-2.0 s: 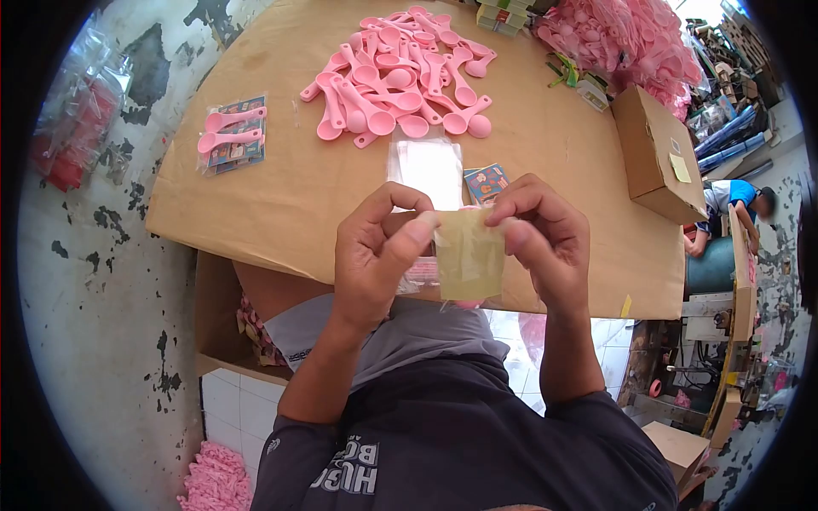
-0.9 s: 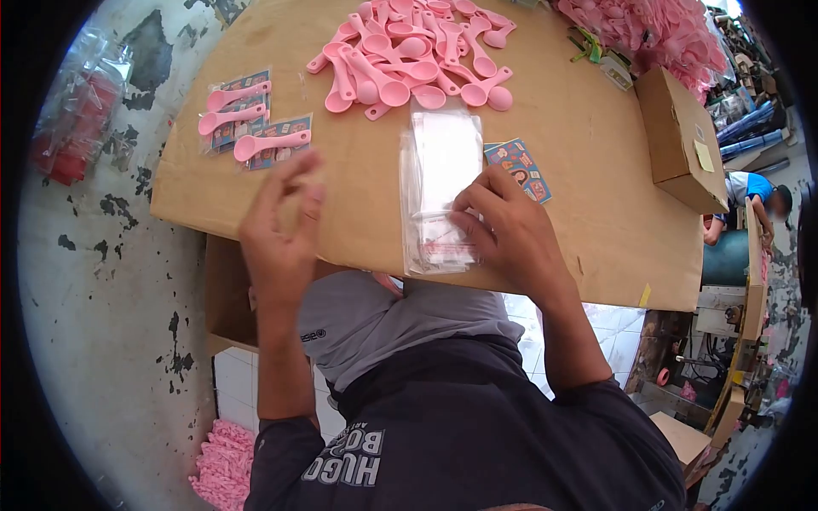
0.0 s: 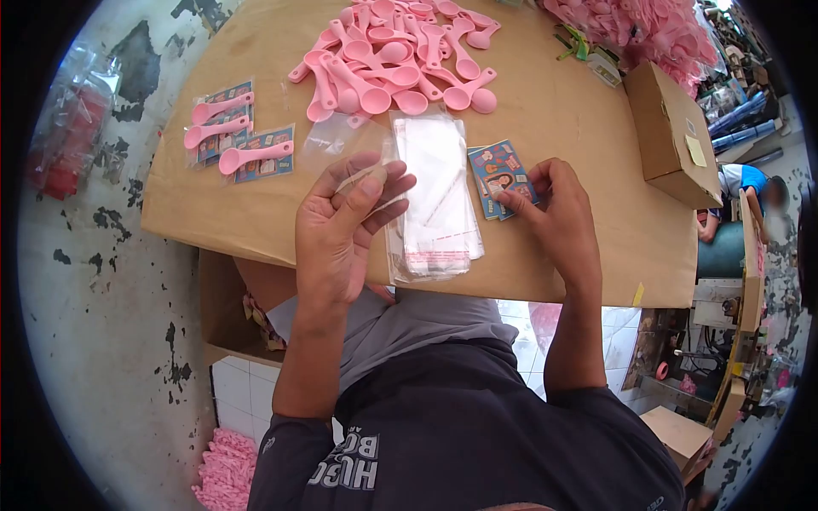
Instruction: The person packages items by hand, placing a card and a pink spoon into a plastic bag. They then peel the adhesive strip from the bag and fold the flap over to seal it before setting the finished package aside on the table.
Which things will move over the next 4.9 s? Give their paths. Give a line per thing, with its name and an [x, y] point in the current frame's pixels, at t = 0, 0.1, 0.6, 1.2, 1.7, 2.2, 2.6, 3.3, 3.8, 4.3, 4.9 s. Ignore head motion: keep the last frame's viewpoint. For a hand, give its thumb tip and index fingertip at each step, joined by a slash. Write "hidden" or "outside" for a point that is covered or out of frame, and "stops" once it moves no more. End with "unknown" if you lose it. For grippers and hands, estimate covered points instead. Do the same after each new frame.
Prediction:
clear plastic bag: [354, 160] [358, 174] [338, 177] [382, 162] [413, 189] [408, 213] [398, 208] [292, 222] [287, 216] [283, 183] [304, 201]
blue picture card: [502, 178] [508, 173] [497, 177] [445, 211] [411, 190] [384, 213] [374, 206] [271, 225] [263, 219] [264, 184] [290, 204]
pink plastic spoon: [468, 89] [468, 89] [468, 89] [468, 89] [468, 89] [468, 89] [468, 89] [468, 89] [459, 88] [477, 166] [432, 226]
left hand: [371, 177]/[375, 154] [358, 175]/[360, 153] [358, 173]/[357, 143] [397, 167]/[393, 142] [427, 192]/[434, 174] [368, 174]/[335, 105] [385, 175]/[384, 115] [248, 185]/[266, 152] [241, 187]/[259, 153] [232, 164]/[247, 128] [263, 178]/[285, 130]
right hand: [509, 186]/[535, 185] [514, 183]/[534, 187] [522, 181]/[512, 177] [476, 213]/[471, 198] [473, 202]/[478, 180] [438, 218]/[440, 209] [424, 218]/[441, 209] [493, 100]/[490, 86] [490, 87]/[484, 73] [509, 191]/[506, 180] [484, 245]/[472, 228]

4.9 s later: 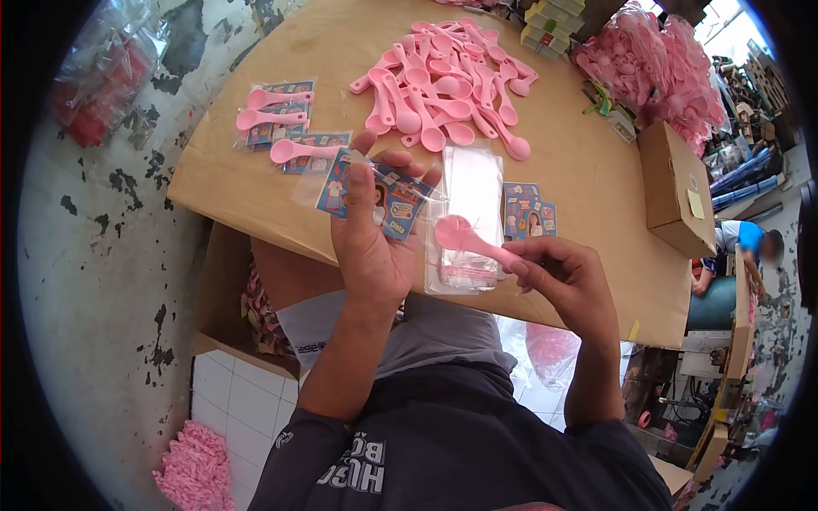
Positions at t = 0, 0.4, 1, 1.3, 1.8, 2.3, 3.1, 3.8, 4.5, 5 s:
clear plastic bag: [377, 198] [430, 224] [447, 214] [405, 200] [474, 258] [488, 241] [494, 257] [485, 257] [498, 241] [502, 250]
blue picture card: [373, 195] [418, 212] [439, 209] [403, 197] [459, 226] [488, 244] [494, 259] [485, 257] [497, 243] [501, 251]
pink plastic spoon: [476, 243] [449, 226] [436, 203] [397, 184] [461, 210] [495, 206] hidden hidden [505, 211] [503, 257]
left hand: [349, 167]/[367, 132] [410, 181]/[433, 151] [437, 177]/[457, 160] [385, 146]/[414, 132] [454, 172]/[497, 172] [498, 216]/[497, 183] [503, 240]/[503, 176] [497, 230]/[493, 186] [488, 212]/[491, 194] [481, 215]/[490, 199]
right hand: [519, 263]/[508, 249] [503, 262]/[494, 234] [489, 254]/[512, 215] [544, 240]/[565, 210] [497, 244]/[482, 228] [510, 225]/[523, 186] [530, 196]/[534, 175] [628, 177]/[636, 176] [531, 219]/[524, 210] [543, 219]/[534, 210]

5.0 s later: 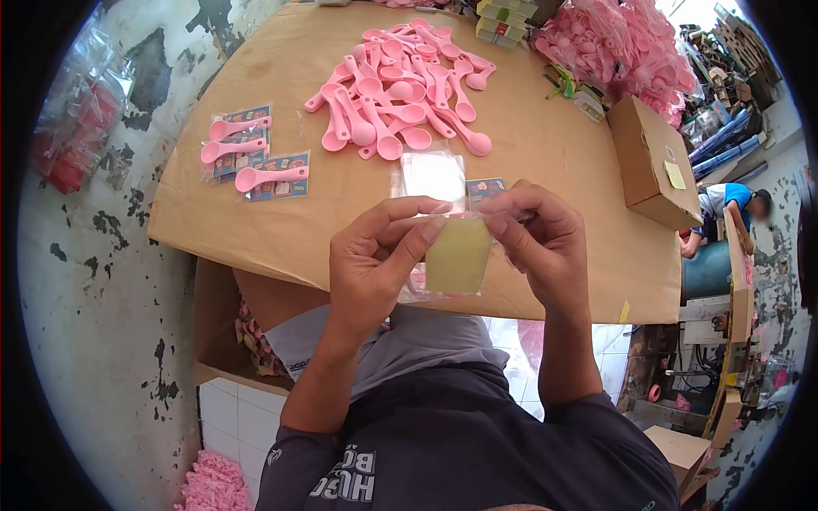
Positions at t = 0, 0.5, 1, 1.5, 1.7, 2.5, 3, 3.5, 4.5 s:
clear plastic bag: [458, 254] [460, 268] [465, 248] [326, 169] [270, 169] [261, 164] stops
blue picture card: [458, 255] [460, 268] [465, 248] [326, 172] [270, 171] [266, 165] stops
pink plastic spoon: [460, 262] [461, 317] [362, 244] [293, 189] [274, 173] [264, 163] [257, 162] stops
blue picture card: [500, 215] [500, 215] [500, 215] [500, 215] [500, 215] [500, 215] [500, 215] [500, 215] [519, 191]
left hand: [432, 222]/[441, 204] [420, 226]/[426, 213] [443, 229]/[434, 180] [318, 186]/[310, 154] [271, 176]/[267, 147] [271, 179]/[270, 157] [412, 224]/[387, 222] [409, 221]/[388, 223] [365, 187]/[363, 172]
right hand: [498, 217]/[488, 208] [505, 230]/[496, 234] [498, 223]/[514, 187] [525, 228]/[523, 203] [582, 183]/[575, 170] [520, 189]/[520, 171] [539, 200]/[538, 191] [594, 226]/[595, 213] [519, 208]/[522, 196]

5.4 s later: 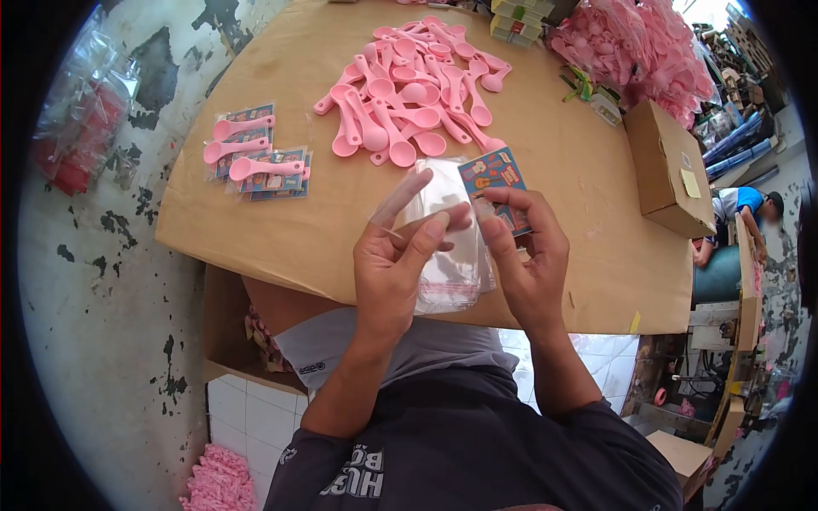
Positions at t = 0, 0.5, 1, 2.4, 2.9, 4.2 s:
clear plastic bag: [422, 211] [415, 219] [404, 207] [432, 237] [427, 237] [356, 231]
blue picture card: [497, 189] [482, 215] [489, 217] [427, 232] [423, 226] [351, 233]
left hand: [434, 216]/[420, 172] [424, 208]/[426, 180] [414, 198]/[410, 168] [415, 202]/[388, 140] [421, 196]/[421, 150] [336, 199]/[355, 185]
right hand: [491, 212]/[492, 198] [489, 218]/[487, 208] [503, 222]/[517, 179] [466, 239]/[466, 233] [451, 245]/[472, 235] [429, 36]/[427, 13]

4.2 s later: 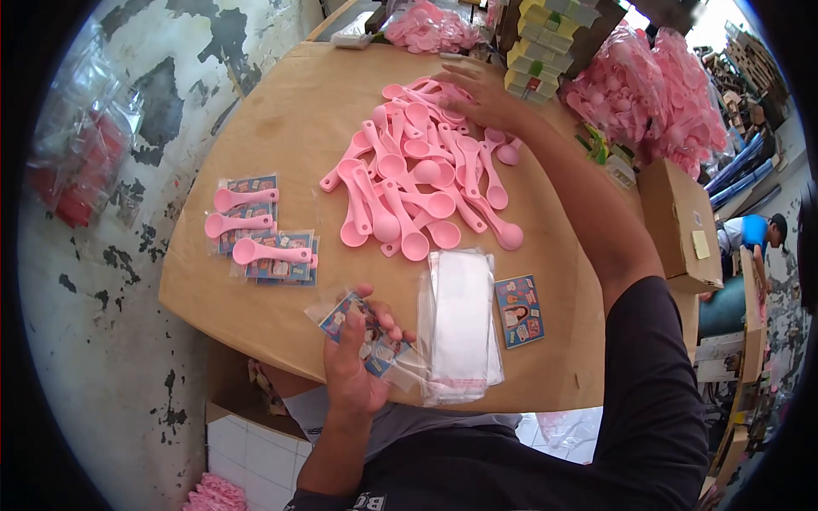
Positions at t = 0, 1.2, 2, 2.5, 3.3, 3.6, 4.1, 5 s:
clear plastic bag: [368, 339] [368, 344] [352, 330] [383, 350] [409, 371] [420, 366] [534, 405] [488, 409]
blue picture card: [363, 333] [361, 338] [340, 328] [361, 340] [400, 341] [403, 348] [511, 405] [488, 411]
pink plastic spoon: hidden [536, 215] [451, 391] [424, 381] [395, 327] [400, 334] [497, 403] [472, 446]
left hand: [347, 308]/[367, 286] [344, 314]/[361, 287] [288, 335]/[309, 277] [320, 339]/[346, 287] [393, 314]/[407, 282] [373, 315]/[423, 277] [399, 325]/[437, 287] [498, 380]/[496, 316]
right hand: [443, 99]/[440, 70] [539, 204]/[555, 197] [479, 395]/[478, 374] [483, 378]/[481, 356] [463, 403]/[463, 394] [501, 364]/[499, 350] [500, 388]/[503, 362] [529, 341]/[540, 325]

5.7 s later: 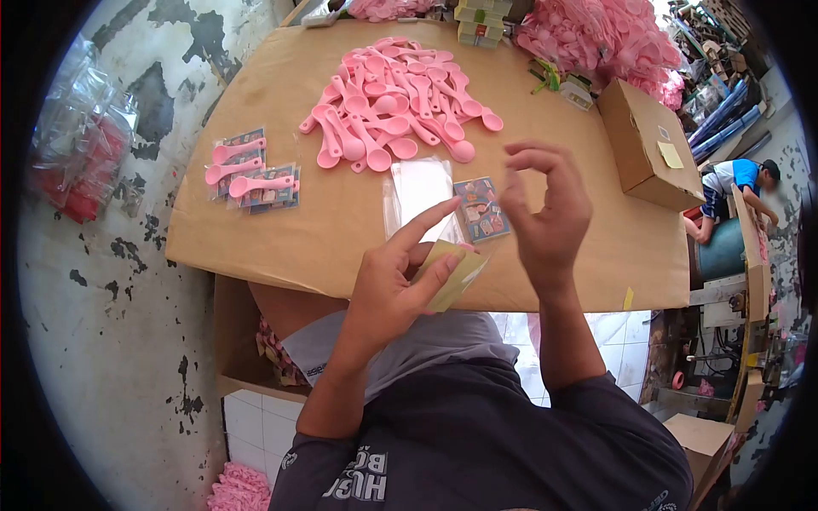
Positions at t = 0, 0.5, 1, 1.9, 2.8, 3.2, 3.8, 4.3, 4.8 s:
clear plastic bag: [450, 275] [419, 247] [428, 244] [434, 241] [251, 157] stops
blue picture card: [450, 275] [419, 247] [428, 246] [433, 243] [255, 159] stops
pink plastic spoon: [424, 251] [420, 215] [430, 215] [446, 219] [248, 153] stops
clear plastic bag: hidden hidden hidden hidden [420, 238] [387, 240] [375, 215] [385, 211] [413, 213]
blue picture card: [481, 210] [481, 210] [481, 210] [481, 210] [481, 210] [481, 210] [514, 182] [444, 228] [416, 214]
left hand: [452, 258]/[450, 202] [410, 220]/[415, 199] [403, 216]/[407, 196] [411, 248]/[409, 206] [385, 230]/[399, 243] [401, 229]/[410, 219] [381, 212]/[385, 191] [397, 205]/[399, 184] [421, 218]/[421, 194]
right hand: [510, 172]/[515, 159] [491, 204]/[486, 198] [456, 208]/[449, 201] [442, 232]/[461, 188] [448, 236]/[449, 224] [473, 214]/[497, 206] [521, 186]/[527, 181] [467, 224]/[460, 221] [457, 220]/[460, 211]

